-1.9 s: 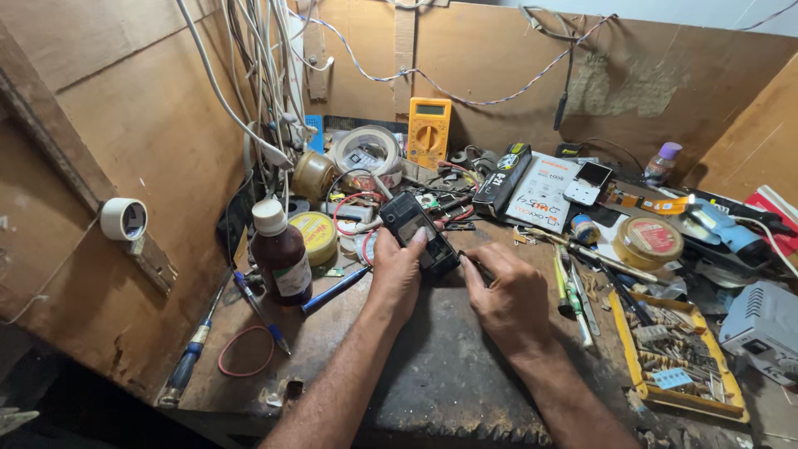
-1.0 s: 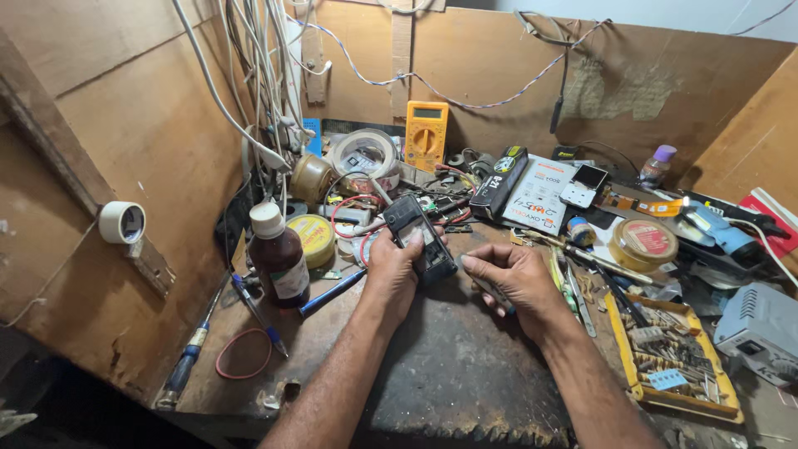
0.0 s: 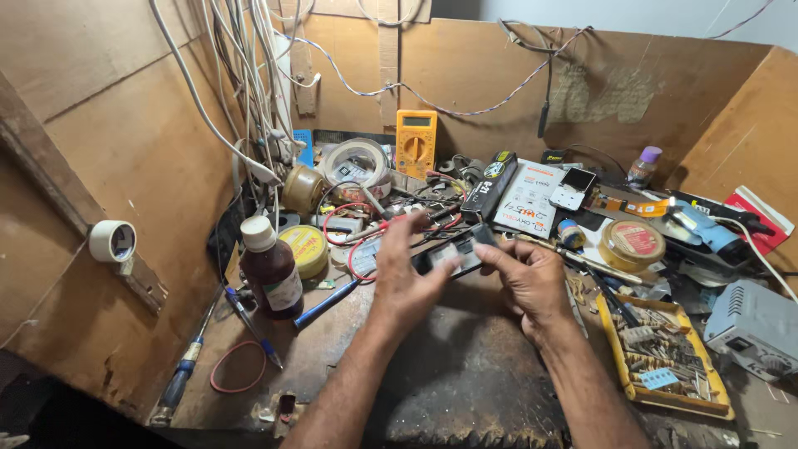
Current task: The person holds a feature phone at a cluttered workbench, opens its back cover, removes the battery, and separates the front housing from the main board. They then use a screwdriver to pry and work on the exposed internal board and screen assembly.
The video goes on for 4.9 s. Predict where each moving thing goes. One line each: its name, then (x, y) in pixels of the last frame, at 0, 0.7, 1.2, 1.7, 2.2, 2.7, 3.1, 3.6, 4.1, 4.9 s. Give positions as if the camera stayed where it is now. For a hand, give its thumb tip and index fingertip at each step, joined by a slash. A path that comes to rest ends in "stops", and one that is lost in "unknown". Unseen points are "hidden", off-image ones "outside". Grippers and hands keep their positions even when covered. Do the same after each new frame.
phone main board with screen: (454, 253) (441, 245) (447, 253) (448, 254) (449, 255) (449, 253) (431, 236) (458, 256) (468, 259) (456, 263)
black phone back housing: (454, 253) (441, 244) (448, 252) (449, 253) (450, 254) (450, 252) (430, 235) (455, 251) (453, 250) (394, 225)
slim pry knife with yellow and white handle: (488, 272) (500, 271) (501, 254) (504, 265) (507, 278) (510, 291) (496, 276) (510, 264) (519, 264) (526, 266)
left hand: (458, 261)/(423, 214) (453, 267)/(431, 225) (464, 275)/(441, 226) (455, 278)/(443, 229) (453, 279)/(443, 231) (461, 276)/(440, 228) (451, 239)/(433, 221) (467, 275)/(453, 237) (460, 273)/(455, 230) (411, 223)/(392, 197)
right hand: (484, 251)/(488, 260) (496, 239)/(487, 249) (483, 249)/(484, 240) (480, 255)/(482, 245) (477, 258)/(478, 248) (486, 251)/(480, 245) (485, 243)/(476, 249) (473, 269)/(468, 230) (474, 282)/(476, 243) (479, 278)/(482, 238)

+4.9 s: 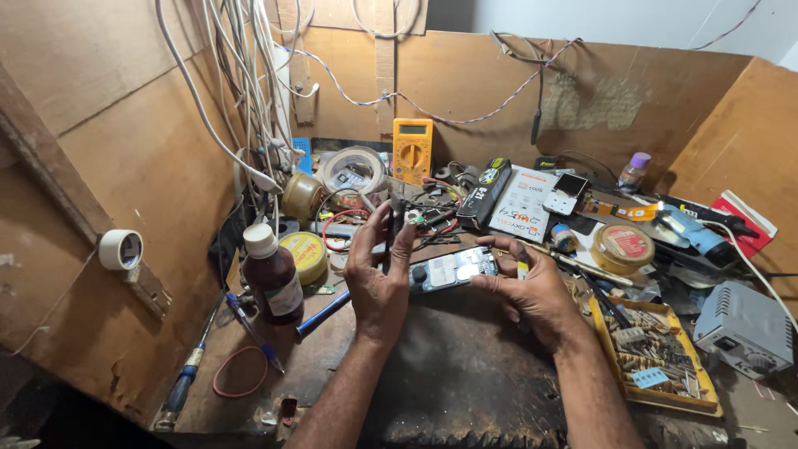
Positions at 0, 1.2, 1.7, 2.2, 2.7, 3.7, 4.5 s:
phone main board with screen: (454, 268) (492, 227) (477, 226) (431, 243) (444, 246) (448, 247) (451, 249)
black phone back housing: (393, 232) (402, 210) (413, 202) stops
slim pry knife with yellow and white handle: (522, 271) (548, 265) (539, 266) (510, 267) (508, 266) (506, 265) (513, 261)
left hand: (410, 229)/(390, 204) (400, 225)/(384, 206) (457, 239)/(464, 239) (420, 238)/(424, 228) (438, 250)/(437, 227) (434, 244)/(445, 231) (437, 243)/(449, 233)
right hand: (476, 282)/(479, 244) (505, 245)/(530, 221) (496, 246)/(516, 221) (475, 256)/(486, 237) (517, 237)/(487, 251) (482, 256)/(483, 265) (494, 251)/(499, 253)

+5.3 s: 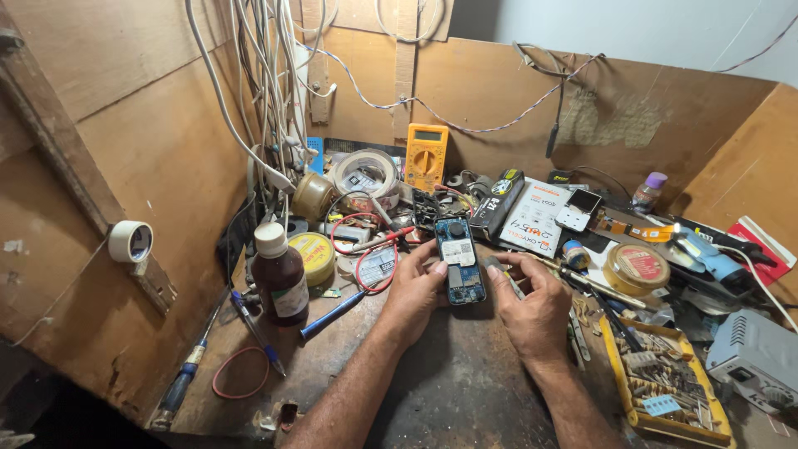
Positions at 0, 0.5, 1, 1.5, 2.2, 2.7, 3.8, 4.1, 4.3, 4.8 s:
phone main board with screen: (460, 261) (455, 260) (457, 261) (458, 258) (450, 252) (436, 249) (420, 258) (419, 260) (419, 259) (446, 270)
phone front housing with keypad: hidden hidden hidden hidden (463, 257) (441, 247) (464, 216) (439, 208) (435, 208) (432, 208)
slim pry knife with yellow and white handle: (514, 286) (503, 289) (503, 289) (504, 304) (492, 294) (483, 286) (516, 235) (496, 222) (488, 219) (498, 253)
left hand: (446, 262)/(452, 240) (443, 261)/(445, 245) (445, 263)/(446, 244) (445, 263)/(452, 245) (470, 259)/(466, 257) (437, 239)/(458, 251) (388, 232)/(444, 232) (391, 235)/(438, 233) (392, 234)/(440, 233) (424, 238)/(465, 256)
right hand: (492, 268)/(497, 256) (484, 276)/(487, 262) (484, 281)/(488, 266) (487, 276)/(484, 271) (474, 275)/(465, 278) (444, 283)/(448, 265) (487, 225)/(486, 232) (466, 213)/(466, 220) (460, 209)/(459, 219) (455, 253)/(456, 230)

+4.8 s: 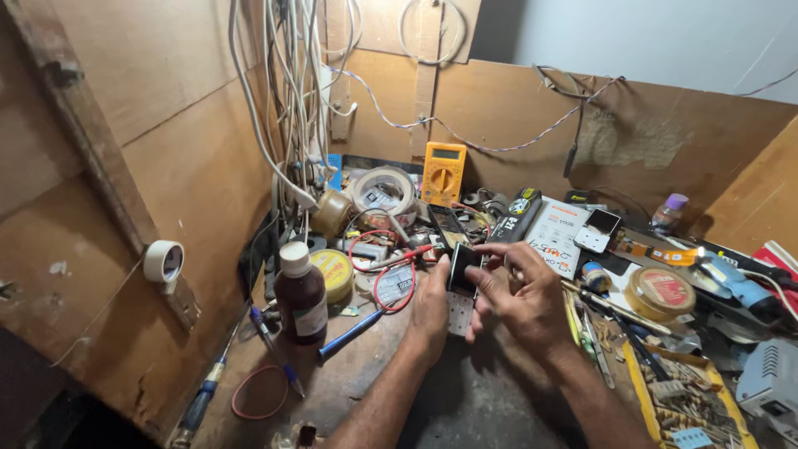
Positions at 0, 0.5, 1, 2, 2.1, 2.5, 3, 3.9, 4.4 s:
phone main board with screen: (463, 289) (468, 295) (465, 297) (446, 278) (446, 279) (459, 288) (486, 302) (493, 292) (491, 302)
slim pry knife with yellow and white handle: (517, 274) (517, 279) (519, 273) (534, 284) (536, 285) (542, 289) (553, 292) (556, 296) (542, 290)
left hand: (440, 256)/(482, 275) (453, 264)/(483, 289) (448, 259)/(480, 287) (417, 251)/(463, 253) (417, 251)/(463, 253) (427, 247)/(481, 259) (469, 259)/(498, 282) (493, 318)/(482, 267) (483, 321)/(477, 262)
right hand: (473, 273)/(474, 250) (485, 268)/(483, 257) (480, 264)/(494, 258) (447, 328)/(454, 313) (445, 328)/(456, 309) (507, 264)/(515, 268) (520, 268)/(524, 280) (526, 275)/(530, 283) (517, 283)/(525, 283)

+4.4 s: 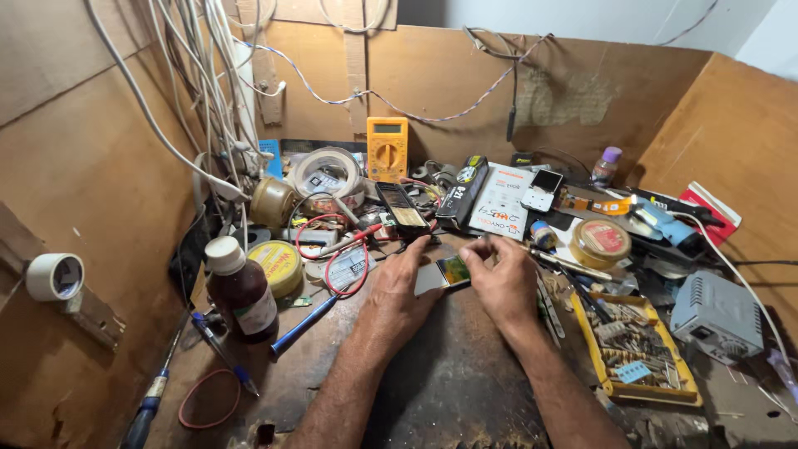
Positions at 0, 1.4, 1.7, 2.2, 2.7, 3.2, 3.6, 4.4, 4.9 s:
slim pry knife with yellow and white handle: (491, 256) (469, 262) (476, 263) (487, 261) (487, 264) (486, 260) (500, 253) (539, 247) (539, 245)
left hand: (438, 293)/(426, 236) (429, 289)/(425, 238) (432, 292)/(417, 239) (423, 288)/(409, 235) (436, 294)/(422, 250) (433, 300)/(415, 244) (419, 303)/(404, 247) (452, 270)/(436, 218) (454, 289)/(444, 242)
right hand: (468, 252)/(476, 250) (461, 254)/(460, 247) (465, 254)/(476, 248) (468, 257)/(482, 253) (467, 256)/(480, 255) (473, 249)/(487, 250) (478, 244)/(490, 242) (485, 232)/(495, 236) (487, 234)/(495, 236)

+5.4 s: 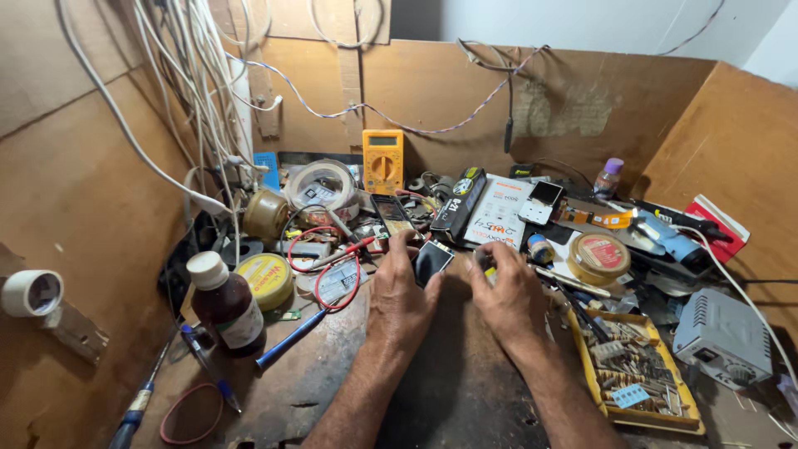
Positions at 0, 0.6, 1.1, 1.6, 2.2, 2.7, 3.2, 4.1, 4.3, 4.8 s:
phone main board with screen: (430, 263) (437, 258) (459, 260) (459, 257) (459, 265) (467, 282) (455, 281) (453, 290) (453, 292) (453, 307)
slim pry knife with yellow and white handle: (487, 268) (484, 296) stops
left hand: (439, 277)/(410, 232) (443, 272)/(418, 228) (464, 284)/(445, 241) (474, 256)/(463, 228) (456, 248)/(466, 241) (454, 255)/(477, 252) (440, 251)/(472, 256) (442, 258)/(470, 266) (442, 259)/(472, 265) (442, 284)/(475, 286)
right hand: (471, 261)/(482, 251) (468, 258)/(470, 243) (468, 257)/(474, 236) (571, 290)/(578, 287) (580, 293)/(585, 299) (546, 268)/(544, 274) (486, 257)/(482, 264) (490, 267)/(485, 278) (516, 263)/(496, 267) (519, 261)/(502, 269)

